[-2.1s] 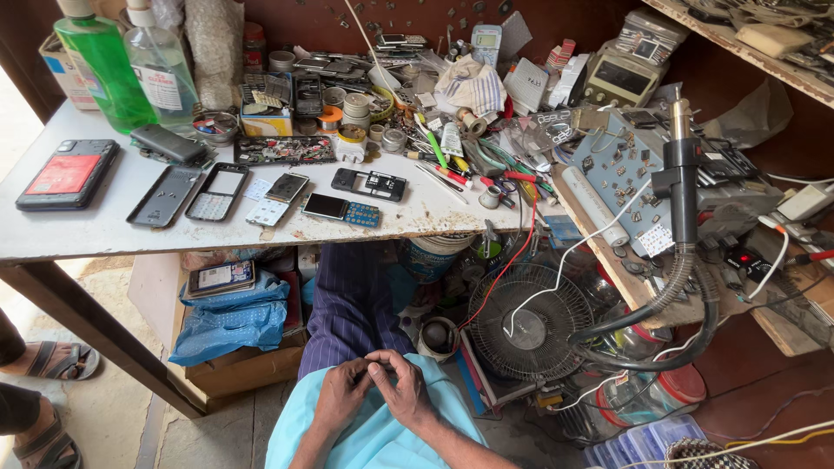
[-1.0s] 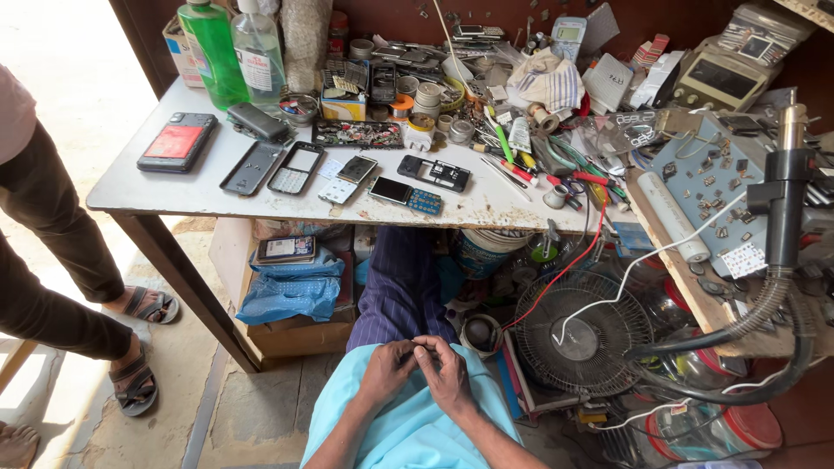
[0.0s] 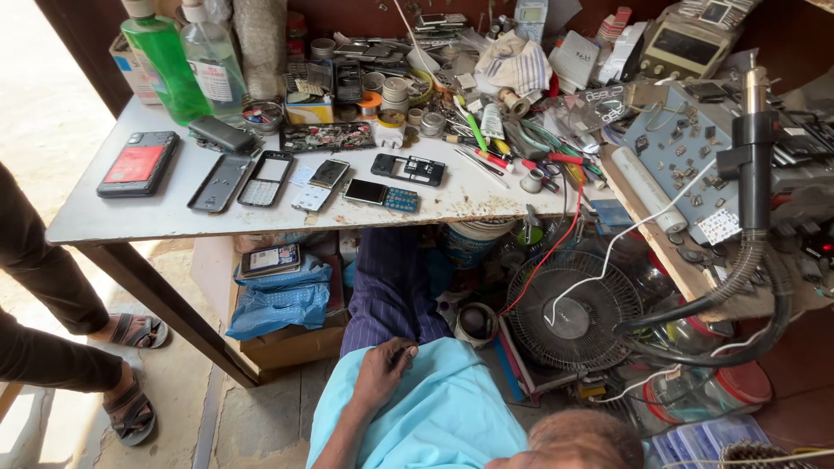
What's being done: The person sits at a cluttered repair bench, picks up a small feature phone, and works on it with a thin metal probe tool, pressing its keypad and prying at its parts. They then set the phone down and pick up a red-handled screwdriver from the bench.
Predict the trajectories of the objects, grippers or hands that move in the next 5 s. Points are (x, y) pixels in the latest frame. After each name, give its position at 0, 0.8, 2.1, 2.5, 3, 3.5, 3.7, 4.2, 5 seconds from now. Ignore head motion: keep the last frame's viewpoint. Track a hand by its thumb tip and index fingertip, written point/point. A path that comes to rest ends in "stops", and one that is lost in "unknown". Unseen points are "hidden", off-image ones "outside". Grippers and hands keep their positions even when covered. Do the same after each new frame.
cream spool of thin copper wire: (513, 102) (513, 102) (513, 102) (513, 102) (513, 102) (502, 54) (477, 47) (109, 175) (120, 236)
left hand: (417, 349)/(415, 349) (418, 350)/(417, 350) (414, 354)/(411, 343) (415, 355)/(412, 341) (420, 367)/(418, 353) (425, 362)/(423, 349) (426, 360)/(425, 347) (427, 353)/(425, 344) (425, 351)/(424, 342)
right hand: outside (511, 466)/(528, 466) (421, 366)/(431, 358) (517, 166)/(523, 161) (525, 102)/(517, 99) (535, 67)/(534, 58) (527, 62)/(526, 51) (229, 168)/(222, 158) (206, 225)/(198, 216)

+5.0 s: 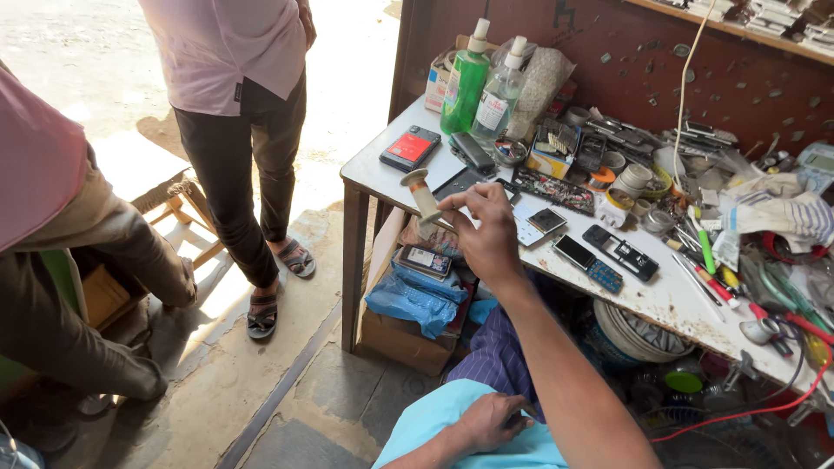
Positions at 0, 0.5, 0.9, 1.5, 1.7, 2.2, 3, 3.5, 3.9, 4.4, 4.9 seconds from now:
cream spool of thin copper wire: (422, 197) (490, 364) (524, 353) (528, 375) (524, 378) (515, 380) (516, 376) (514, 380) (515, 379) (513, 369) (513, 368)
left hand: (530, 424)/(531, 415) (539, 425)/(544, 405) (505, 377)/(510, 352) (491, 359)/(518, 345) (517, 387)/(517, 348) (515, 389)/(513, 348) (520, 395)/(512, 346) (510, 387)/(517, 350) (514, 392)/(514, 347) (521, 389)/(489, 324) (514, 385)/(473, 320)
right hand: (442, 213)/(442, 204) (538, 390)/(540, 380) (550, 391)/(552, 384) (547, 407)/(548, 398) (541, 412)/(541, 402) (539, 407)/(558, 380) (541, 385)/(567, 360) (548, 384)/(577, 354) (536, 377)/(566, 344) (542, 384)/(575, 352) (535, 387)/(565, 356)

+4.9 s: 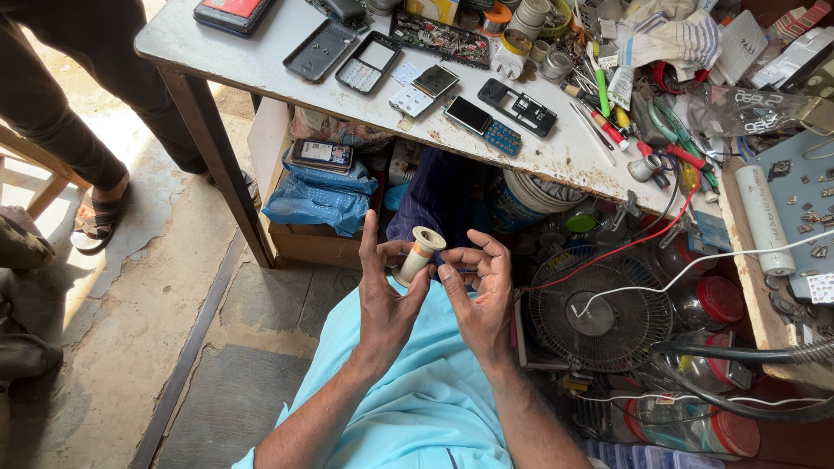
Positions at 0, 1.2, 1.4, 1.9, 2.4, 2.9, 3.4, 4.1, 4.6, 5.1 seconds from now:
cream spool of thin copper wire: (418, 257) (419, 263) (414, 266) (400, 270) (397, 269) (395, 268) (393, 269) (387, 264) stops
left hand: (424, 271)/(368, 216) (431, 279)/(409, 225) (429, 279)/(417, 232) (420, 267)/(410, 238) (420, 267)/(405, 231) (420, 266)/(405, 229) (422, 272)/(403, 232) (415, 271)/(397, 236) stops
right hand: (443, 269)/(469, 232) (474, 265)/(491, 239) (476, 264)/(493, 238) (476, 261)/(493, 238) (477, 262)/(487, 238) (432, 277)/(449, 253) (443, 271)/(461, 258) (485, 265)/(506, 257) (497, 267)/(516, 241) (425, 281)/(430, 267)

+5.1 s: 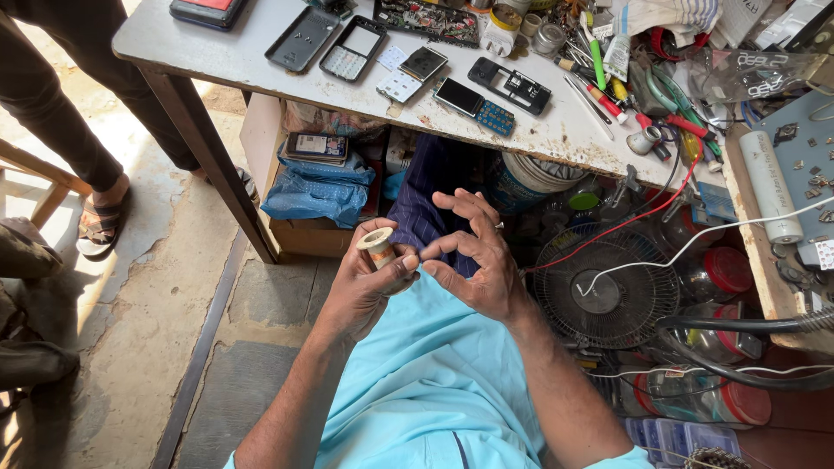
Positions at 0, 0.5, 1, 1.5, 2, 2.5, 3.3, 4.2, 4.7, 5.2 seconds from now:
cream spool of thin copper wire: (382, 254) (375, 252) (368, 250) (399, 255) (422, 258) (523, 157) (554, 116) stops
left hand: (406, 259)/(392, 225) (403, 264)/(388, 223) (399, 261)/(384, 222) (419, 281)/(431, 228) (431, 303)/(447, 262) (394, 251)/(379, 198) (403, 293)/(377, 251) (499, 209)/(498, 193) (532, 177)/(530, 175) (514, 174)/(518, 175)
right hand: (424, 269)/(428, 255) (466, 268)/(472, 265) (523, 263)/(524, 262) (484, 243)/(482, 202) (443, 283)/(412, 214) (540, 157)/(559, 76) (568, 92)/(602, 19) (474, 332)/(480, 303) (477, 333)/(483, 304) (484, 328)/(486, 302)

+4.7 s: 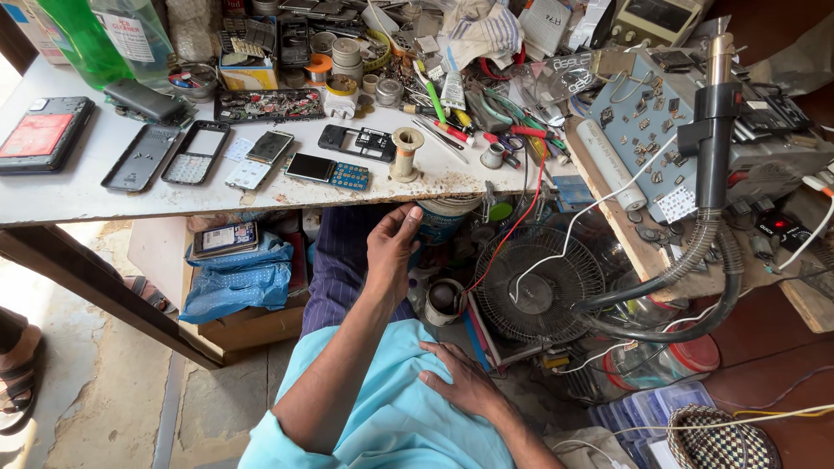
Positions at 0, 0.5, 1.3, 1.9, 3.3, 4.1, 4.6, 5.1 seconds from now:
left hand: (417, 214)/(419, 210) (400, 216)/(406, 215) (397, 226)/(399, 230) (386, 249)/(387, 252) (379, 231)/(382, 233) (391, 234)/(389, 227) (384, 229)/(388, 230) (379, 231)/(382, 228)
right hand: (422, 376)/(423, 343) (429, 368)/(425, 340) (405, 208)/(396, 214) (406, 207)/(401, 208) (403, 202)/(399, 205) (402, 200)/(399, 202) (403, 200)/(399, 201) (434, 207)/(418, 208)

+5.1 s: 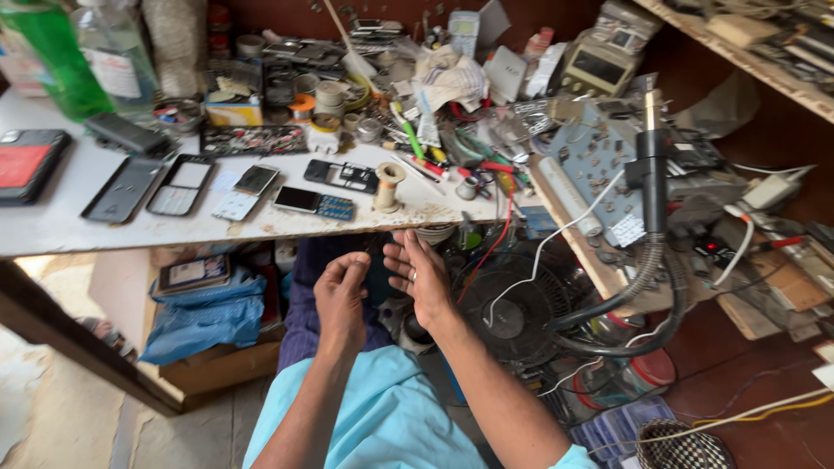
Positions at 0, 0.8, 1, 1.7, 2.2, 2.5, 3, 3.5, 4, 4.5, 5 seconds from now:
small purple-handled scissors: hidden hidden hidden (479, 172) (480, 173) (485, 176) (508, 161) (420, 273) (398, 272) stops
right hand: (414, 236)/(397, 238) (490, 178)/(489, 175) (487, 178)/(491, 171) (487, 182)/(495, 171) (490, 183)/(501, 170) (500, 181)/(509, 168) (522, 177)/(531, 161) (434, 287)/(437, 298) (408, 276)/(409, 291) (408, 272)/(411, 287) (410, 276)/(413, 284)

